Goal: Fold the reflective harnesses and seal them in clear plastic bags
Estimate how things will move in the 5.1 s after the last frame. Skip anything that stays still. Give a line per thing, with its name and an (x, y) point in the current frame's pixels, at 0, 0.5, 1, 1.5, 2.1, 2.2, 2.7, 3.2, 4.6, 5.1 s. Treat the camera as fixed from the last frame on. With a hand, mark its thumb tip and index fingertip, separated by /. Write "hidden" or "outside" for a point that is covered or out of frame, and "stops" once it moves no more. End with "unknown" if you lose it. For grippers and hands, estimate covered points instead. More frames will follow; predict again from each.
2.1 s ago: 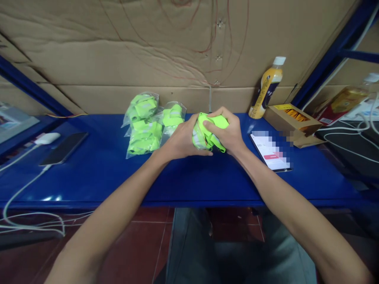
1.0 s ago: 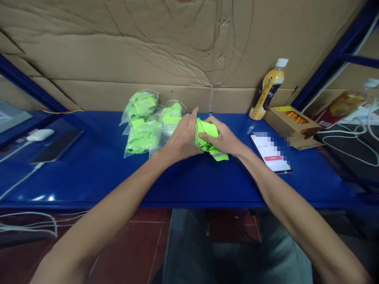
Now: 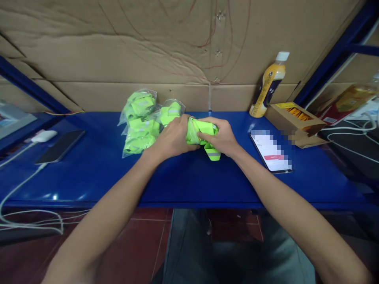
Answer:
neon yellow reflective harness: (201, 133) (204, 132) (200, 128) (202, 133) (198, 133) (199, 136) (193, 133) hidden (198, 147) (200, 144)
clear plastic zip bag: (189, 133) (191, 131) (191, 134) (197, 138) (197, 132) (198, 134) (191, 133) (197, 135) (199, 139) (204, 143)
left hand: (196, 147)/(194, 118) (198, 137)/(194, 116) (196, 141)/(194, 119) (201, 144)/(205, 107) (199, 143)/(199, 124) (200, 141)/(200, 126) (201, 142)/(194, 119) (200, 138)/(197, 127) (202, 144)/(203, 138) (208, 145)/(209, 137)
right hand: (198, 134)/(196, 123) (198, 133)/(195, 118) (198, 128)/(204, 133) (197, 137)/(198, 137) (199, 133)/(205, 138) (202, 137)/(204, 141) (189, 138)/(198, 128) (190, 139)/(199, 137) (183, 146)/(195, 138) (191, 140)/(197, 138)

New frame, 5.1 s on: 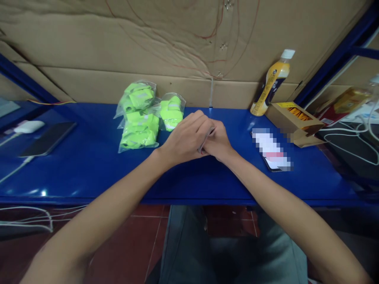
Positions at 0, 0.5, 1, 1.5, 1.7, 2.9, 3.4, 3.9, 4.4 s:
neon yellow reflective harness: (202, 140) (204, 137) (188, 113) (195, 129) (195, 131) (195, 137) (226, 112) (220, 116) (227, 106)
clear plastic zip bag: (207, 139) (210, 128) (189, 109) (195, 127) (195, 129) (195, 135) (227, 110) (220, 115) (227, 105)
bagged neon yellow harness: (139, 131) (139, 131) (139, 131) (139, 131) (139, 131) (139, 131) (134, 133) (140, 127) (206, 113)
left hand: (211, 142)/(212, 133) (214, 142)/(210, 115) (203, 114)/(193, 102) (198, 103)/(197, 107) (188, 96)/(193, 113) (192, 99)/(193, 114) (177, 106)/(161, 102) (156, 143)/(149, 121) (222, 114)/(214, 100)
right hand: (193, 136)/(199, 134) (195, 120)/(207, 126) (201, 104)/(196, 111) (211, 101)/(207, 116) (214, 100)/(213, 123) (211, 105)/(209, 118) (218, 108)/(232, 104) (212, 130)/(225, 107) (217, 130)/(222, 103)

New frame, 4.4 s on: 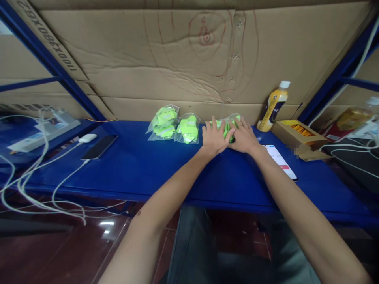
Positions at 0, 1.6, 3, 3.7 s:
neon yellow reflective harness: (235, 124) (245, 129) (245, 126) (251, 126)
clear plastic zip bag: (235, 123) (246, 127) (246, 125) (253, 124)
bagged neon yellow harness: (218, 129) (225, 131) stops
bagged neon yellow harness: (188, 129) (188, 129) (188, 129) (209, 129)
bagged neon yellow harness: (166, 117) (170, 120) (184, 126) (188, 128)
left hand: (232, 131)/(224, 119) (193, 112)/(188, 103) (202, 124)/(196, 114) (214, 121)/(210, 118)
right hand: (227, 144)/(231, 121) (219, 143)/(221, 127) (221, 139)/(228, 122) (239, 135)/(251, 117)

